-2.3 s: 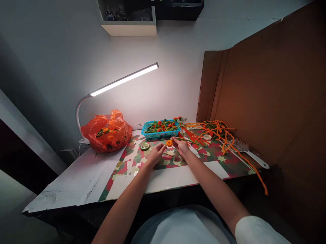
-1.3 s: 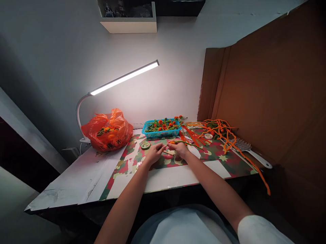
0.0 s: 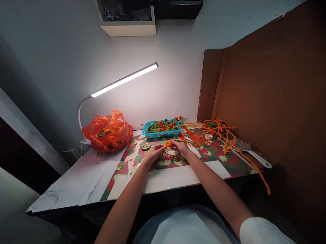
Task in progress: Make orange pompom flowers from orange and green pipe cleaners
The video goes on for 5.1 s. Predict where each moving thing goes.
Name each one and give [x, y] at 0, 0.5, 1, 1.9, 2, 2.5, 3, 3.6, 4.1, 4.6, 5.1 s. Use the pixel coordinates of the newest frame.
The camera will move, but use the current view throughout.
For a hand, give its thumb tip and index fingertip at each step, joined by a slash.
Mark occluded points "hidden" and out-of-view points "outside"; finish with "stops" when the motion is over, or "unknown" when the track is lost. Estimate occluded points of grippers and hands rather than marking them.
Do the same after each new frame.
right hand: [170, 140]/[169, 141] [169, 143]/[168, 143] [168, 143]/[168, 143] [167, 143]/[168, 143] [166, 143]/[167, 143] [166, 143]/[166, 143] [165, 146]/[166, 144] [167, 143]/[167, 142] [165, 145]/[166, 143] stops

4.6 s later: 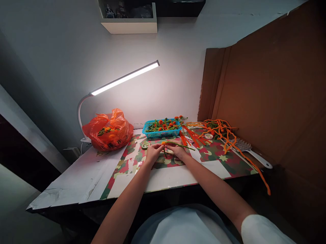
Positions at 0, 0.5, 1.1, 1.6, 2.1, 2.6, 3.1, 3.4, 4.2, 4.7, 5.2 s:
orange pompom flower with green pipe-cleaner stem: [164, 144] [164, 144] [165, 142] [168, 144] [168, 144] [167, 145] [174, 142] [171, 142] [171, 146] [168, 144] [166, 144]
left hand: [165, 145]/[165, 146] [165, 145]/[166, 146] [165, 143]/[165, 142] [168, 145]/[168, 144] [168, 145]/[170, 147] [170, 149]/[171, 146] [172, 150]/[173, 151] [170, 147]/[170, 150] [174, 154]/[169, 158] [170, 146]/[170, 147] [166, 143]/[166, 143]
right hand: [165, 145]/[164, 144] [165, 145]/[165, 144] [167, 143]/[167, 142] [168, 140]/[168, 142] [166, 142]/[166, 144] [168, 139]/[168, 142] [173, 135]/[173, 138] [172, 136]/[171, 138] [170, 138]/[170, 141] [170, 139]/[168, 141] [167, 144]/[166, 143]

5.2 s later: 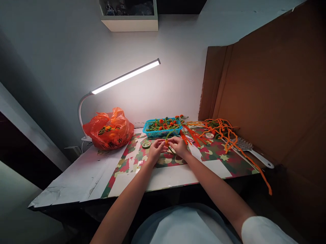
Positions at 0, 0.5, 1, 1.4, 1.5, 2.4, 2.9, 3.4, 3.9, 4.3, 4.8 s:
left hand: [166, 142]/[166, 142] [168, 145]/[166, 144] [167, 147]/[166, 148] [169, 147]/[168, 148] [169, 147]/[167, 147] [168, 147]/[166, 150] [167, 144]/[166, 146] [164, 141]/[164, 141] [164, 142]/[165, 141] stops

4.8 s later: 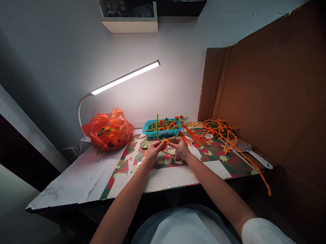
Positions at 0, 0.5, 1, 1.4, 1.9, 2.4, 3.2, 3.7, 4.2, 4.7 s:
left hand: [165, 143]/[166, 143] [160, 140]/[160, 139] [159, 140]/[158, 139] [161, 142]/[160, 139] [161, 142]/[160, 140] [162, 144]/[162, 140] [163, 143]/[164, 145] [159, 139]/[163, 147] unknown
right hand: [167, 143]/[168, 141] [168, 144]/[167, 146] [167, 142]/[165, 141] [166, 145]/[165, 145] [167, 144]/[164, 145] [167, 147]/[164, 147] [166, 149]/[167, 148] [165, 148]/[163, 149] [165, 149]/[162, 150] [166, 146]/[165, 147]

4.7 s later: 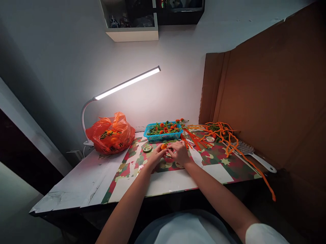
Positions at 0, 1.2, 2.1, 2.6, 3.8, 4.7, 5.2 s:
right hand: [167, 149]/[166, 150] [167, 150]/[165, 151] [165, 155]/[164, 158] [165, 153]/[163, 152] [164, 149]/[167, 158] [168, 148]/[168, 155] [166, 147]/[170, 150]

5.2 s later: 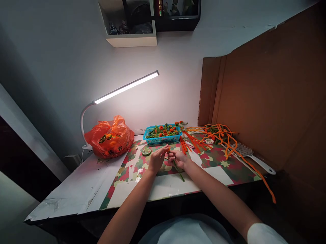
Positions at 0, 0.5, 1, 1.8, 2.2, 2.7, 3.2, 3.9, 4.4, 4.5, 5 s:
orange pompom flower with green pipe-cleaner stem: [169, 152] [167, 148] [166, 151] [166, 152] [167, 149] [176, 154] [170, 154] [169, 153] [168, 151] [167, 150] [164, 147]
left hand: [166, 152]/[170, 149] [166, 151]/[165, 146] [168, 154]/[168, 148] [169, 152]/[170, 152] [166, 149]/[167, 146] [158, 146]/[160, 147] [169, 152]/[168, 159] [169, 152]/[169, 157] [168, 151]/[169, 155] [167, 149]/[167, 154] [164, 148]/[162, 148]
right hand: [166, 150]/[170, 153] [168, 150]/[172, 154] [167, 153]/[171, 156] [167, 153]/[171, 156] [168, 151]/[172, 154] [172, 148]/[175, 156] [170, 152]/[175, 154] [170, 152]/[172, 155] [169, 151]/[172, 154] [169, 150]/[171, 153] [166, 150]/[166, 147]

